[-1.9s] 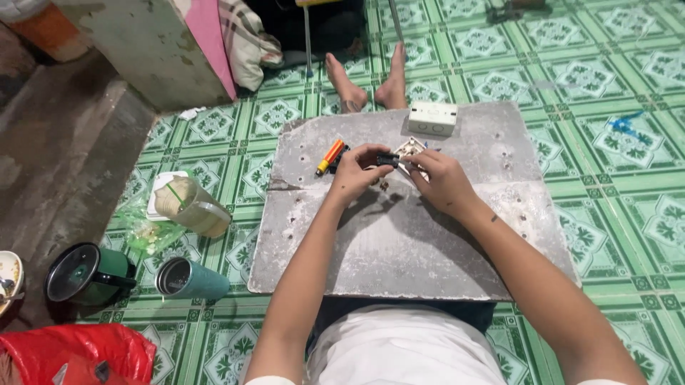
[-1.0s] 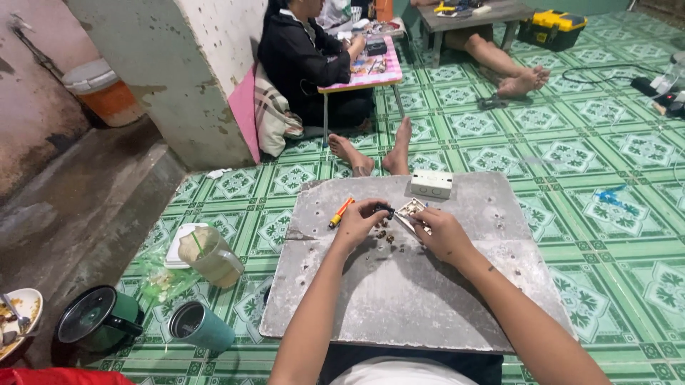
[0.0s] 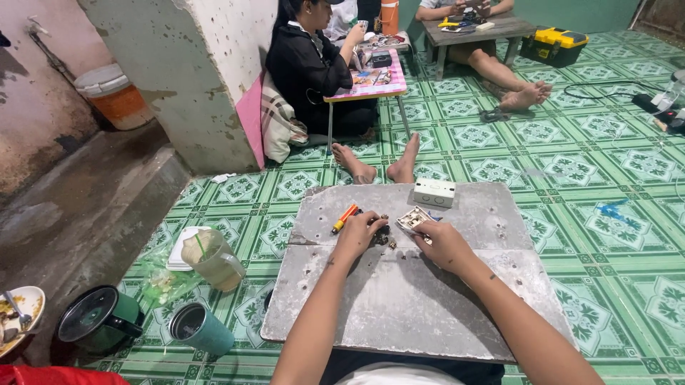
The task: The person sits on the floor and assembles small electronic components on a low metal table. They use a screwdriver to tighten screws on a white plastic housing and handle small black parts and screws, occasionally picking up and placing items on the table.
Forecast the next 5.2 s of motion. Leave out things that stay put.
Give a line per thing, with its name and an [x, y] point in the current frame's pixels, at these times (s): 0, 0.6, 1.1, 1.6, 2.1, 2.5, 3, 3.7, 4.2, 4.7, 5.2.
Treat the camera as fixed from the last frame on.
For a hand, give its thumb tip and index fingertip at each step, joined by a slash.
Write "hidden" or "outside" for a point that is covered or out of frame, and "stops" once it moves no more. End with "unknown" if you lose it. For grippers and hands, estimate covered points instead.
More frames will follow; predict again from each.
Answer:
small black plastic switch module: [382, 229] [375, 212] [370, 209] [370, 206] [374, 204] [376, 204] [378, 204] [371, 241] [374, 229] stops
long thin silver screwdriver: [418, 233] [423, 221] [431, 208] [440, 202] [441, 208] [440, 208] [436, 207] [460, 224] stops
left hand: [387, 221]/[382, 224] [372, 197]/[370, 211] [362, 187]/[367, 210] [362, 188]/[364, 207] [370, 193]/[368, 203] [372, 196]/[369, 206] [372, 196]/[371, 207] [378, 203]/[377, 210] [389, 241]/[383, 232] [390, 241]/[382, 232] [384, 235]/[384, 230]
right hand: [417, 238]/[414, 235] [424, 227]/[422, 221] [434, 214]/[432, 208] [444, 207]/[444, 201] [454, 214]/[450, 208] [453, 215]/[448, 208] [442, 212]/[435, 202] [398, 241]/[389, 236] [401, 240]/[397, 235] stops

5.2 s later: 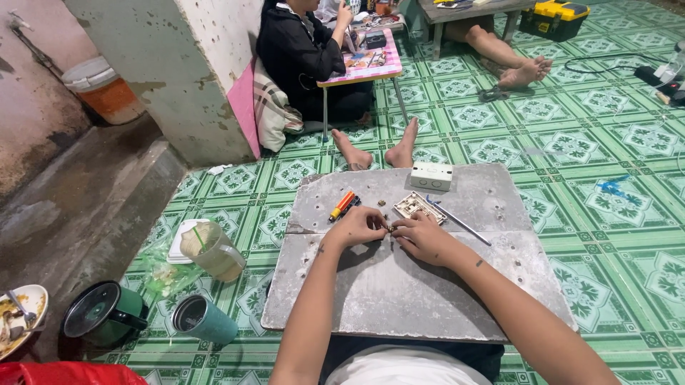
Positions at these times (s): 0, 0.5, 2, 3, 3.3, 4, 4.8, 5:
left hand: [384, 234]/[384, 229] [374, 216]/[388, 218] [382, 224]/[390, 206] [389, 228]/[389, 209] [389, 227]/[388, 210] [390, 226]/[390, 212] [393, 229]/[397, 215] [393, 230]/[397, 215]
right hand: [398, 241]/[395, 238] [398, 241]/[395, 235] [403, 229]/[397, 224] stops

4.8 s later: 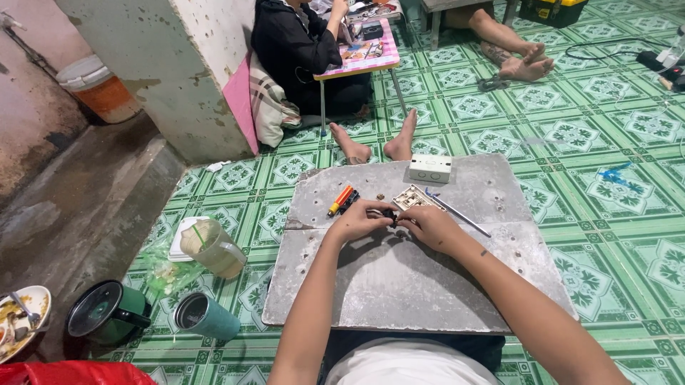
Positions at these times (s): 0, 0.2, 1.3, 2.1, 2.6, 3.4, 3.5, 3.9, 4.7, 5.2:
small black plastic switch module: [387, 216] [388, 216] [376, 200] [376, 201] [377, 202] [378, 206] [378, 206] [379, 207] [393, 218] [393, 218]
left hand: [394, 224]/[397, 209] [393, 225]/[397, 210] [381, 199]/[380, 190] [385, 203]/[383, 194] [386, 207]/[384, 197] [388, 212]/[386, 201] [387, 213]/[386, 202] [387, 216]/[388, 204] [396, 229]/[399, 210] [397, 230]/[399, 211]
right hand: [403, 222]/[400, 220] [403, 222]/[401, 220] [389, 237]/[387, 230] [399, 238]/[393, 230] [399, 238]/[391, 231] [402, 235]/[402, 231] [403, 235]/[403, 230] [404, 230]/[404, 227] [401, 218]/[401, 215] [399, 218]/[400, 216]

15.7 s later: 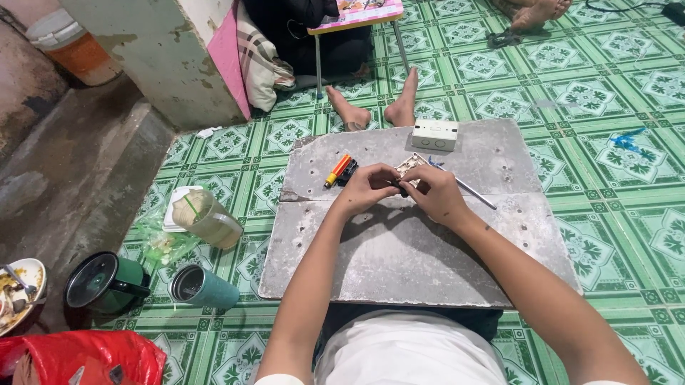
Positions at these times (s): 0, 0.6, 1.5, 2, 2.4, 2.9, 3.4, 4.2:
small black plastic switch module: [400, 187] [398, 183] [385, 174] [387, 175] [389, 175] [390, 174] [391, 176] [393, 186]
left hand: [398, 193]/[400, 176] [396, 190]/[397, 175] [383, 174]/[382, 167] [384, 178]/[384, 172] [387, 179]/[386, 171] [387, 184]/[388, 170] [389, 185]/[390, 170] [400, 198]/[401, 185]
right hand: [406, 184]/[404, 181] [408, 180]/[405, 177] [404, 211]/[402, 206] [405, 209]/[402, 204] [407, 206]/[403, 200] [406, 205]/[404, 198] [405, 201]/[403, 194] [403, 190]/[401, 186]

